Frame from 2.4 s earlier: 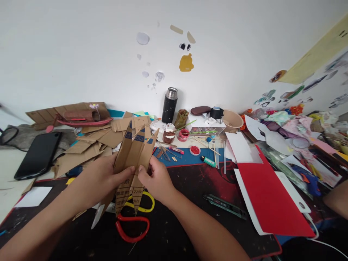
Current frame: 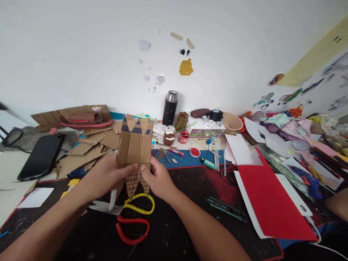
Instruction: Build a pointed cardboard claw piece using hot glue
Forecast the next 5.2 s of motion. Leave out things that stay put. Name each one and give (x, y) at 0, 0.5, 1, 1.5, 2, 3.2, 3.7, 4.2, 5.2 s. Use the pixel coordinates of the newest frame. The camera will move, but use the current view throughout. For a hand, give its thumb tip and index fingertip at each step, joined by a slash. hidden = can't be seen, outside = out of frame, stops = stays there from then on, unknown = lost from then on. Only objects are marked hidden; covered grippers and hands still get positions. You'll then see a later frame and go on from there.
pointed brown cardboard piece: (134, 161) (123, 156) (130, 150) (137, 145) (131, 153) (134, 190) stops
right hand: (138, 168)/(138, 164) (135, 169)/(141, 172) (149, 159)/(141, 164) (149, 156)/(145, 172) (144, 157)/(153, 174) (137, 169)/(138, 175) (138, 169)/(141, 176) (139, 167)/(145, 176) (141, 167)/(144, 176)

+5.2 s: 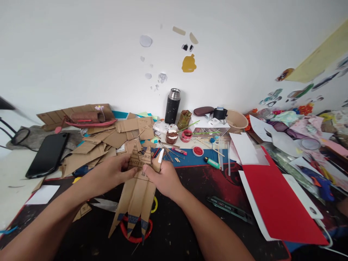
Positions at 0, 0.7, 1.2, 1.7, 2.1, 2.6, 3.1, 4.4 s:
pointed brown cardboard piece: (138, 188) (139, 185) (140, 181) (140, 178) (139, 178) (138, 182) (139, 182) (139, 175)
right hand: (143, 166)/(147, 175) (145, 164)/(147, 172) (146, 159)/(143, 159) (141, 164)/(137, 160) (139, 166)/(136, 163) (137, 171)/(135, 169) (139, 170)/(136, 171) (142, 165)/(138, 162)

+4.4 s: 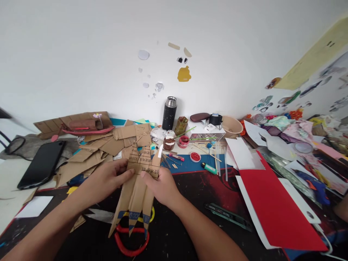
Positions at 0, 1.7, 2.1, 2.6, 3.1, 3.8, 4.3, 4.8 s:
left hand: (136, 170)/(132, 175) (135, 164)/(126, 169) (132, 166)/(124, 170) (138, 166)/(134, 170) (137, 170)/(134, 169) (139, 171)/(139, 166) (137, 175)/(139, 172) (138, 175)/(142, 168)
right hand: (139, 173)/(135, 170) (134, 179)/(133, 182) (134, 180)/(135, 187) (138, 176)/(135, 175) (137, 177)/(134, 176) (138, 176)/(135, 175) (136, 178)/(134, 180) (137, 178)/(134, 180)

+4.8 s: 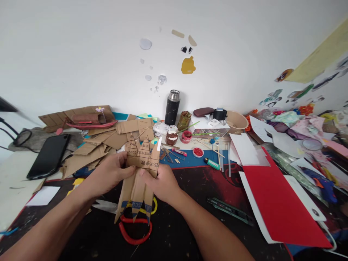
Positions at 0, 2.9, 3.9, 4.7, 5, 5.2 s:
pointed brown cardboard piece: (139, 176) (141, 175) (142, 165) stops
left hand: (140, 168)/(145, 162) (139, 169)/(138, 165) (143, 163)/(144, 155) (141, 169)/(143, 163) (142, 166)/(142, 161) (143, 166)/(143, 160)
right hand: (140, 171)/(137, 173) (141, 168)/(135, 164) (143, 165)/(141, 161) (142, 169)/(140, 168) (142, 168)/(140, 165) (144, 167)/(140, 164)

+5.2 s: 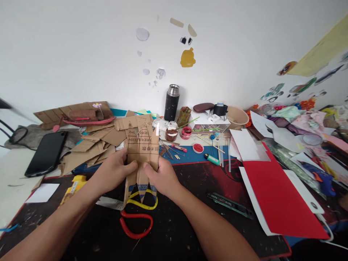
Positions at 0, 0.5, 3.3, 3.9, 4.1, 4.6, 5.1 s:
pointed brown cardboard piece: (142, 162) (143, 162) (142, 166) (141, 166) (148, 159) (151, 145) (128, 139)
left hand: (142, 162)/(143, 156) (145, 161)/(145, 157) (139, 160)/(140, 156) (133, 161)/(142, 160) (137, 163)/(139, 159) unknown
right hand: (143, 163)/(140, 161) (144, 163)/(141, 159) (143, 157)/(144, 158) (149, 151)/(151, 159) (160, 143)/(158, 151) (166, 142)/(157, 158) (123, 180)/(119, 191)

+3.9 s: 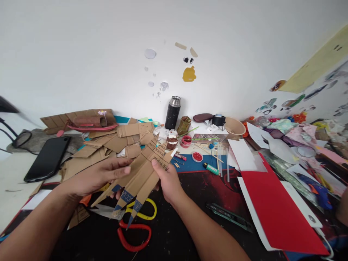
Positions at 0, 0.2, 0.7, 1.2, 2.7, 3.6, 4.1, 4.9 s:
pointed brown cardboard piece: (142, 173) (149, 166) (153, 153) (132, 146) (134, 181) (132, 184) (132, 184) (136, 183)
right hand: (152, 158)/(151, 167) (162, 151)/(159, 159) (168, 150)/(158, 166) (126, 187)/(120, 199) (145, 169)/(150, 176) (141, 174)/(142, 178) (141, 174)/(144, 178) (143, 171)/(144, 174)

